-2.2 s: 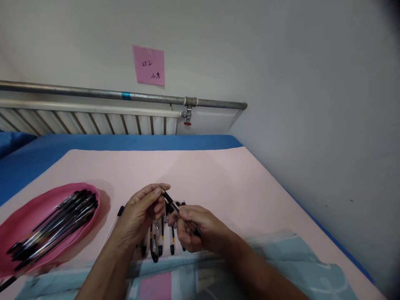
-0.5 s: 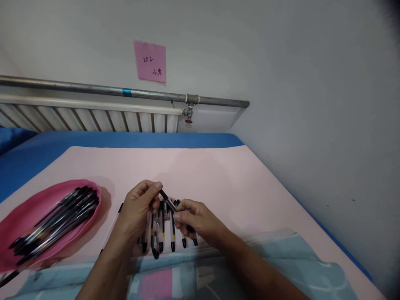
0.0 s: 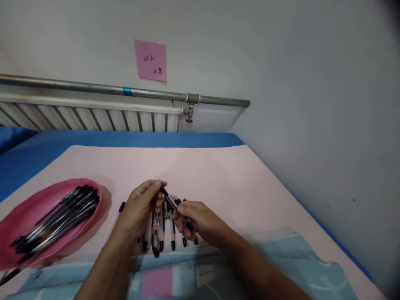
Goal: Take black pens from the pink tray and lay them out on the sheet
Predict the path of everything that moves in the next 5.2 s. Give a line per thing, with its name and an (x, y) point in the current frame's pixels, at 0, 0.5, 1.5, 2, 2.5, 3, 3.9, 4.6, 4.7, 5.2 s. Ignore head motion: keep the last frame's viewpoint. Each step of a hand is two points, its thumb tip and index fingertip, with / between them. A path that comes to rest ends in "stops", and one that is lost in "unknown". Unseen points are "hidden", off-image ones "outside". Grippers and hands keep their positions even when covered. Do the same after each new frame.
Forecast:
clear pen barrel with black grip: (177, 211) (178, 213) (177, 215) (177, 215) (176, 216) (176, 216) (178, 219) stops
left hand: (162, 182)/(166, 184) (163, 182)/(169, 185) (163, 181)/(169, 185) (164, 181)/(170, 186) (168, 184)/(173, 189) (166, 183)/(171, 188) (165, 185)/(166, 185) (166, 187)/(168, 188) stops
right hand: (178, 207)/(174, 217) (177, 208)/(174, 219) (176, 210)/(171, 222) (176, 211)/(171, 223) (171, 222)/(176, 225) (172, 223)/(178, 228) (176, 227)/(179, 228) stops

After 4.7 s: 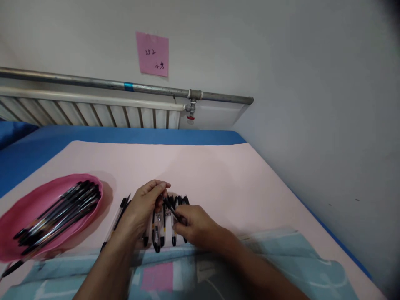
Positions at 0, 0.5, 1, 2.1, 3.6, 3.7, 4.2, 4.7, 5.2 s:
clear pen barrel with black grip: (178, 217) (178, 216) (179, 209) (182, 208) (188, 195) (195, 195) (201, 204) (199, 213) (199, 213)
thin black ink refill: hidden hidden hidden hidden (139, 181) (144, 183) (151, 188) (172, 198) (194, 194)
left hand: (167, 183)/(170, 186) (167, 180)/(171, 186) (162, 176)/(169, 184) (159, 173)/(171, 181) (125, 169)/(123, 170) (131, 171)/(130, 172) (138, 171)/(138, 173) (163, 179)/(162, 182) (172, 182)/(174, 184)
right hand: (178, 224)/(181, 226) (177, 223)/(179, 224) (175, 218)/(178, 219) (176, 215)/(176, 217) (190, 200)/(190, 205) (194, 195)/(197, 203) (199, 205)/(206, 215) (190, 197)/(192, 211) (196, 203)/(197, 207)

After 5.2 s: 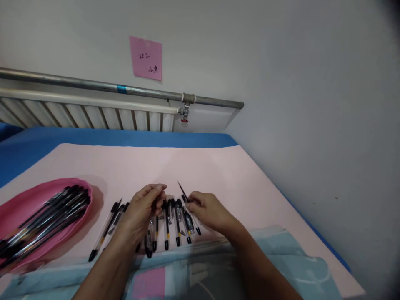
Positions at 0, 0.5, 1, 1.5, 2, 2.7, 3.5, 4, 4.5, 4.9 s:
thin black ink refill: (186, 197) (192, 216) stops
small silver pen tip: hidden hidden (170, 203) hidden hidden (194, 211) stops
clear and black pen cap: (148, 245) (148, 245) (148, 245) (148, 245) (148, 245) (147, 238) (148, 238) (148, 237) (157, 224) (161, 208)
left hand: (164, 185)/(167, 187) (162, 184)/(168, 188) (167, 186)/(177, 189) (166, 184)/(174, 186) (106, 172)/(114, 173) (124, 174)/(127, 177) (126, 174)/(130, 177) (127, 174)/(131, 177) stops
right hand: (189, 205)/(189, 209) (193, 201)/(194, 209) (174, 210)/(169, 203) (192, 200)/(189, 202) (199, 212)/(198, 217) (145, 265)/(149, 261) (144, 272)/(154, 271) (146, 268)/(156, 269) (164, 226)/(167, 234) (179, 206)/(177, 208)

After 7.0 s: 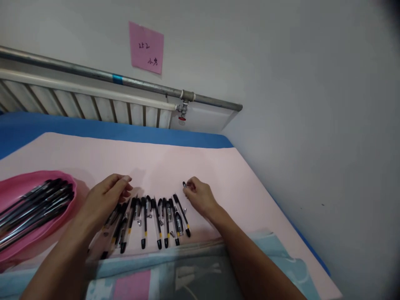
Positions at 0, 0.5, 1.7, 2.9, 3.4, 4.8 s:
clear and black pen cap: (186, 186) (183, 196) (183, 203) stops
left hand: (131, 177)/(132, 182) (130, 178)/(130, 184) (154, 201)/(159, 200) (166, 205)/(178, 204) (170, 206)/(177, 205) (176, 197)/(180, 195)
right hand: (188, 188)/(186, 186) (181, 194)/(181, 196) (178, 229)/(172, 235) (189, 205)/(186, 204) (186, 242)/(187, 250) (191, 202)/(188, 200)

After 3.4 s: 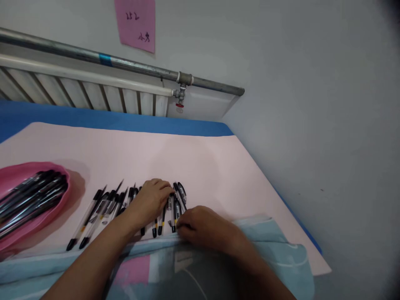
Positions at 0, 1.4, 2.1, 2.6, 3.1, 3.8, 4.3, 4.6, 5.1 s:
left hand: (169, 194)/(176, 193) (174, 186)/(179, 183) (170, 183)/(175, 180) (168, 189)/(169, 190) (168, 194)/(169, 193) (130, 167)/(134, 164) (68, 222)/(77, 209) (118, 243)/(125, 233) (139, 246)/(143, 234)
right hand: (185, 228)/(186, 236) (190, 190)/(186, 189) (184, 195)/(180, 193) (185, 196)/(181, 193) (184, 196)/(181, 195) (190, 188)/(184, 189) (188, 194)/(185, 194) (195, 209)/(189, 208) (193, 208)/(189, 208)

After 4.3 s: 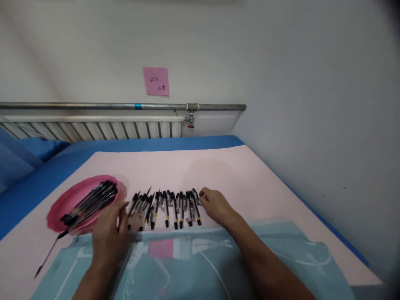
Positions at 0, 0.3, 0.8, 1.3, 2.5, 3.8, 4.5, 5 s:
black gel pen: hidden hidden hidden hidden hidden hidden (92, 200) (191, 179)
left hand: (122, 207)/(126, 201) (150, 228)/(154, 221) (165, 232)/(167, 224) (126, 225)/(126, 219) (122, 215)/(127, 207) (137, 182)/(138, 183) (95, 205)/(93, 210) (199, 176)/(195, 186)
right hand: (201, 196)/(198, 196) (207, 207)/(203, 207) (206, 207)/(203, 208) (206, 211)/(204, 212) (207, 213)/(204, 213) (204, 212)/(203, 216) (203, 211)/(202, 215) (201, 161)/(193, 166)

